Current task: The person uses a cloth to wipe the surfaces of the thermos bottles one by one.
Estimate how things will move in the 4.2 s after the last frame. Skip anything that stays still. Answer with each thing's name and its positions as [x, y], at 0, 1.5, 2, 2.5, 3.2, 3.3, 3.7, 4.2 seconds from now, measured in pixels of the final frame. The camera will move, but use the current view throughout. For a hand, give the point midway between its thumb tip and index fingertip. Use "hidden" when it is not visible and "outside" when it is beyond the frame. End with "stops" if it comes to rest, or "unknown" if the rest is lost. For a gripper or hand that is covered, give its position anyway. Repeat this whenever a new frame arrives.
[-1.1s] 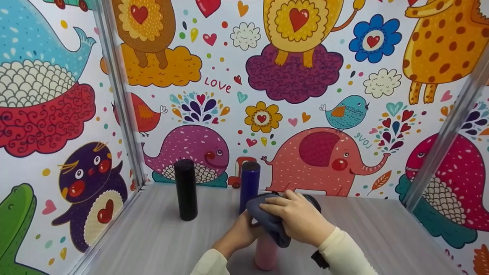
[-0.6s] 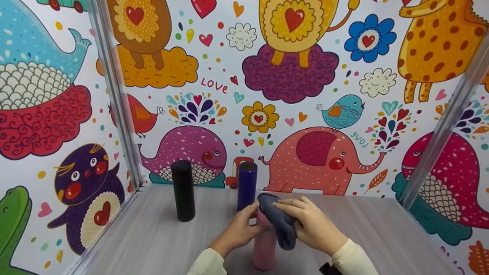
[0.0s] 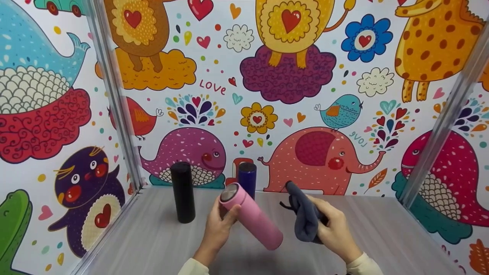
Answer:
pink thermos bottle: [251, 217] [243, 199] [244, 199] [249, 203] [248, 200] [249, 202] [255, 207] [257, 202]
dark gray cloth: [304, 214] [295, 219] [293, 216] [302, 211] [301, 222] [301, 221] [308, 212] [309, 226]
left hand: [233, 200] [208, 198] [209, 197] [214, 198] [214, 199] [216, 199] [221, 201] [223, 198]
right hand: [301, 209] [292, 213] [292, 214] [298, 206] [299, 221] [299, 220] [304, 211] [308, 223]

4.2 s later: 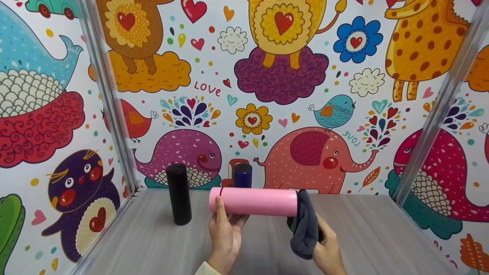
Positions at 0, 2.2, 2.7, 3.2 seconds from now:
pink thermos bottle: [253, 202] [296, 195] stops
dark gray cloth: [304, 225] [307, 256] [319, 244] [319, 242]
left hand: [219, 198] [299, 178] [286, 190] [235, 236]
right hand: [304, 221] [310, 264] [318, 244] [319, 242]

